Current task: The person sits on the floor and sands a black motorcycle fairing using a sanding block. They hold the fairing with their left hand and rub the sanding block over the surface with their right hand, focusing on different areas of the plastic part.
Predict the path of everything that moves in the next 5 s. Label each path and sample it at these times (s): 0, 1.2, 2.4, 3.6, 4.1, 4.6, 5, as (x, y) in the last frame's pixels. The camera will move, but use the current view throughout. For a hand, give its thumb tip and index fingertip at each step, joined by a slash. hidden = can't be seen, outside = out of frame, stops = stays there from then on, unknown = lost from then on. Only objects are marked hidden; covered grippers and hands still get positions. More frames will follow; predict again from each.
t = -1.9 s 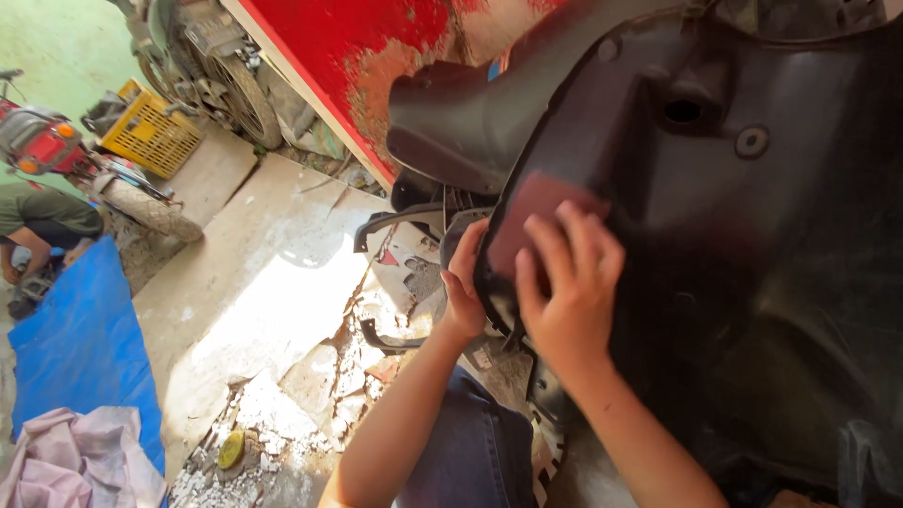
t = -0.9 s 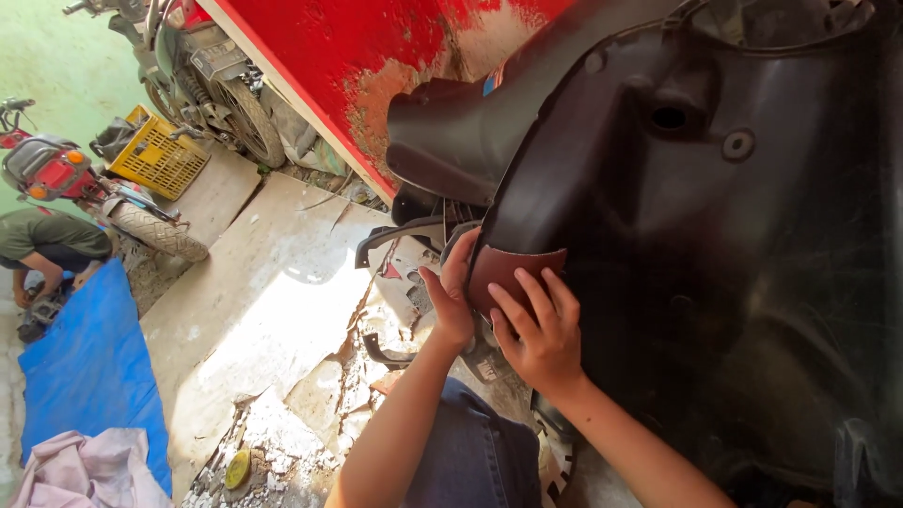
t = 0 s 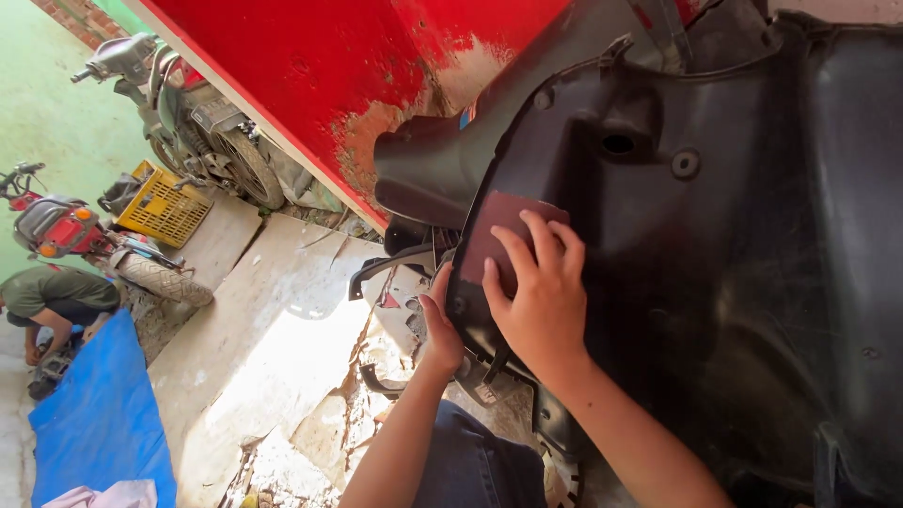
reddish-brown sanding pad: (508, 237) (551, 176) (572, 191) (581, 166) (568, 162) (590, 174) (565, 197)
left hand: (418, 297)/(453, 265) (443, 298)/(471, 257) (439, 304)/(474, 261) (434, 306)/(459, 264) (437, 307)/(468, 263) (435, 301)/(469, 262) (434, 296)/(470, 264)
right hand: (494, 256)/(501, 222) (541, 206)/(554, 173) (563, 226)/(588, 183) (541, 204)/(591, 163) (538, 197)/(583, 150) (564, 215)/(585, 171) (537, 234)/(567, 187)

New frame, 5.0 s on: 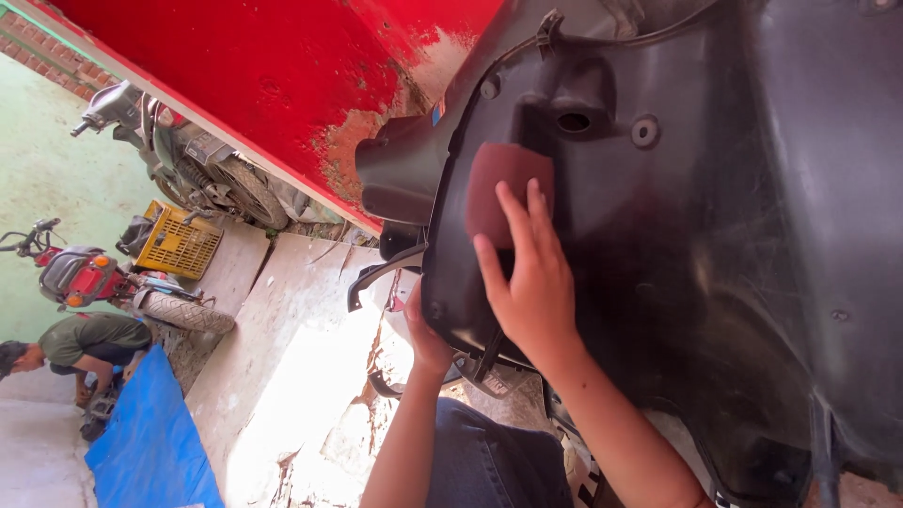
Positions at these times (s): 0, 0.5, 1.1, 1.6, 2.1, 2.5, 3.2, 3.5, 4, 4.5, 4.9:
reddish-brown sanding pad: (509, 193) (512, 208) (519, 190) (526, 200) (547, 159) (529, 168) (520, 217) (527, 225) (518, 258) (553, 256) (535, 264)
left hand: (407, 308)/(444, 269) (419, 292)/(431, 284) (415, 258)/(426, 258) (436, 185)/(444, 179) (448, 182)/(452, 177) (446, 190)/(447, 182) (444, 192)/(446, 184) (443, 192)/(446, 185) (442, 191)/(444, 182) stops
right hand: (488, 235)/(510, 182) (500, 249)/(523, 198) (491, 236)/(527, 181) (487, 244)/(540, 186) (508, 201)/(551, 152) (497, 208)/(540, 152) (497, 258)/(536, 208) (497, 267)/(538, 219) (495, 293)/(523, 247) (516, 297)/(536, 261) (514, 297)/(532, 265)

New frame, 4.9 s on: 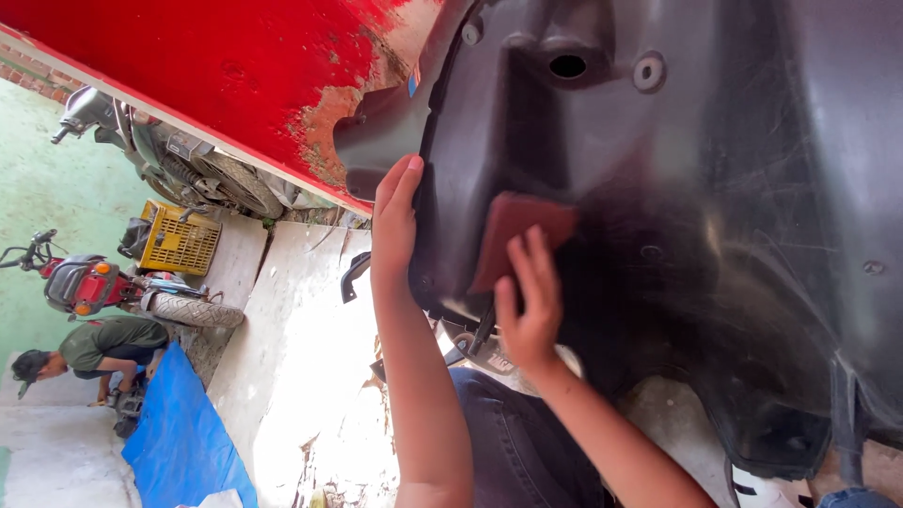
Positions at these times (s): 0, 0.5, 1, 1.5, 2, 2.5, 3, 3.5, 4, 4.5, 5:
reddish-brown sanding pad: (519, 240) (487, 260) (497, 250) (483, 251) (478, 235) (509, 164) (485, 173) (483, 127) (496, 139) (480, 164) (525, 128)
right hand: (502, 279)/(516, 242) (480, 296)/(492, 268) (474, 295)/(489, 262) (468, 294)/(475, 248) (463, 275)/(471, 223) (481, 224)/(498, 168) (463, 216)/(477, 166) (469, 168)/(504, 98) (474, 178)/(502, 117) (468, 198)/(481, 139) (481, 181)/(508, 125)

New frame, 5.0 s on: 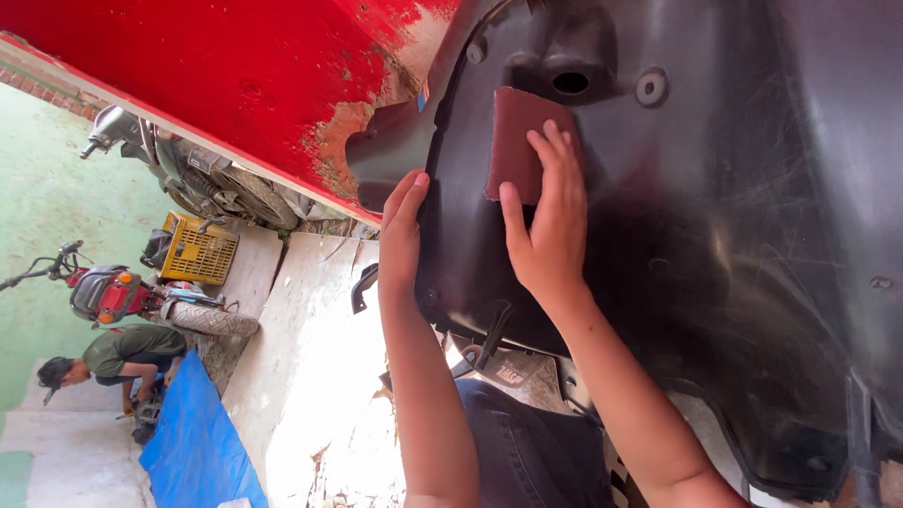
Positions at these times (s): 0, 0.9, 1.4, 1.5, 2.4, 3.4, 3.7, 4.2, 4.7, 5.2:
reddish-brown sanding pad: (533, 145) (501, 226) (524, 234) (482, 266) (549, 244) (472, 270) (474, 221) (518, 146) (522, 132) (479, 153)
right hand: (490, 197)/(517, 143) (491, 256)/(504, 216) (502, 273)/(513, 241) (485, 291)/(494, 259) (508, 279)/(521, 253) (471, 308)/(474, 276) (472, 258)/(474, 218) (494, 188)/(514, 142) (497, 174)/(518, 132) (452, 185)/(468, 139)

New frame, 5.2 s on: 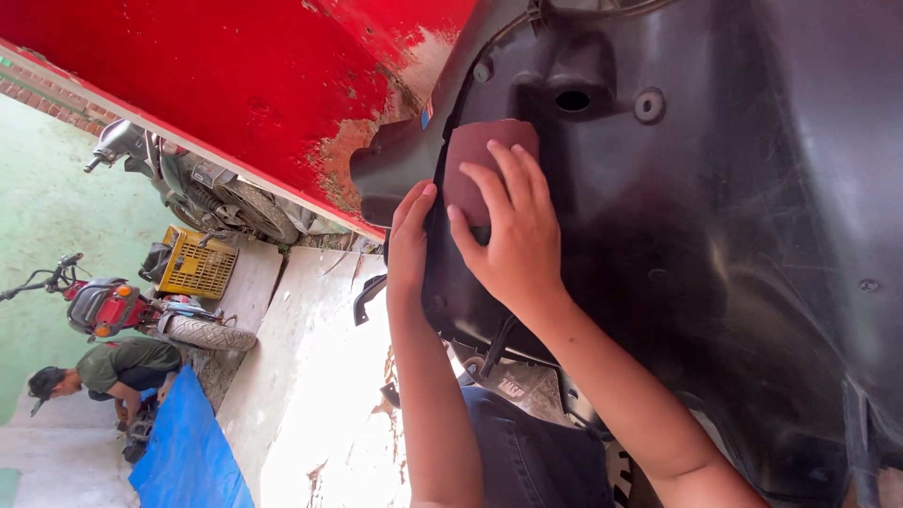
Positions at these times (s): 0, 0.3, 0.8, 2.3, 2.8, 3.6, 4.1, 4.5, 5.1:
reddish-brown sanding pad: (491, 169) (499, 167) (496, 195) (488, 284) (481, 305) (515, 324) (525, 324) (507, 354) (508, 355)
black motorcycle fairing: (680, 223) (679, 224) (678, 221) (677, 222) (673, 226) (664, 231) stops
right hand: (464, 200)/(481, 156) (489, 186)/(514, 144) (484, 222)/(506, 167) (475, 323)/(484, 286) (472, 348)/(474, 323) (511, 371)/(521, 335) (514, 356)/(522, 337) (503, 392)/(510, 358) (512, 398)/(510, 361)

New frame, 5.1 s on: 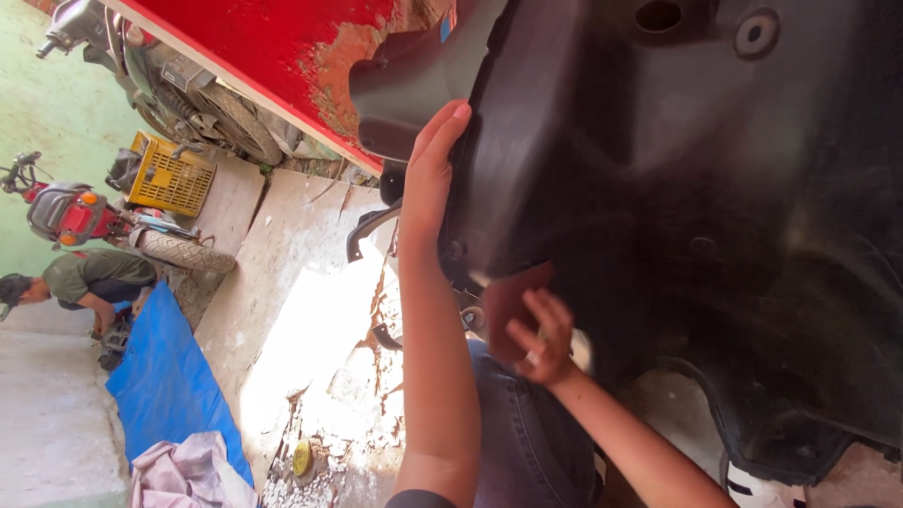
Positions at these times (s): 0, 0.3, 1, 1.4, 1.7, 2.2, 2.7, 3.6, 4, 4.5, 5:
reddish-brown sanding pad: (516, 308) (545, 291) (544, 296) (789, 197) (592, 114) (576, 127) (595, 115) (591, 125) (700, 89) (644, 109) (690, 74)
black motorcycle fairing: (720, 193) (718, 196) (719, 194) (738, 192) (746, 178) (764, 201) (777, 183) (767, 175) (756, 167) (752, 165) (775, 163)
left hand: (457, 117)/(461, 102) (458, 119)/(463, 103) (455, 121)/(459, 105) (465, 115)/(478, 101) (463, 110)/(483, 102) (457, 105)/(476, 97) (458, 99)/(474, 87) stops
right hand: (516, 351)/(518, 315) (541, 335)/(541, 299) (539, 352)/(540, 309) (766, 255)/(829, 202) (577, 177)/(609, 106) (558, 176)/(612, 88) (588, 169)/(593, 106) (582, 210)/(589, 121) (625, 158)/(674, 95) (645, 148)/(674, 90) (630, 138)/(658, 89)

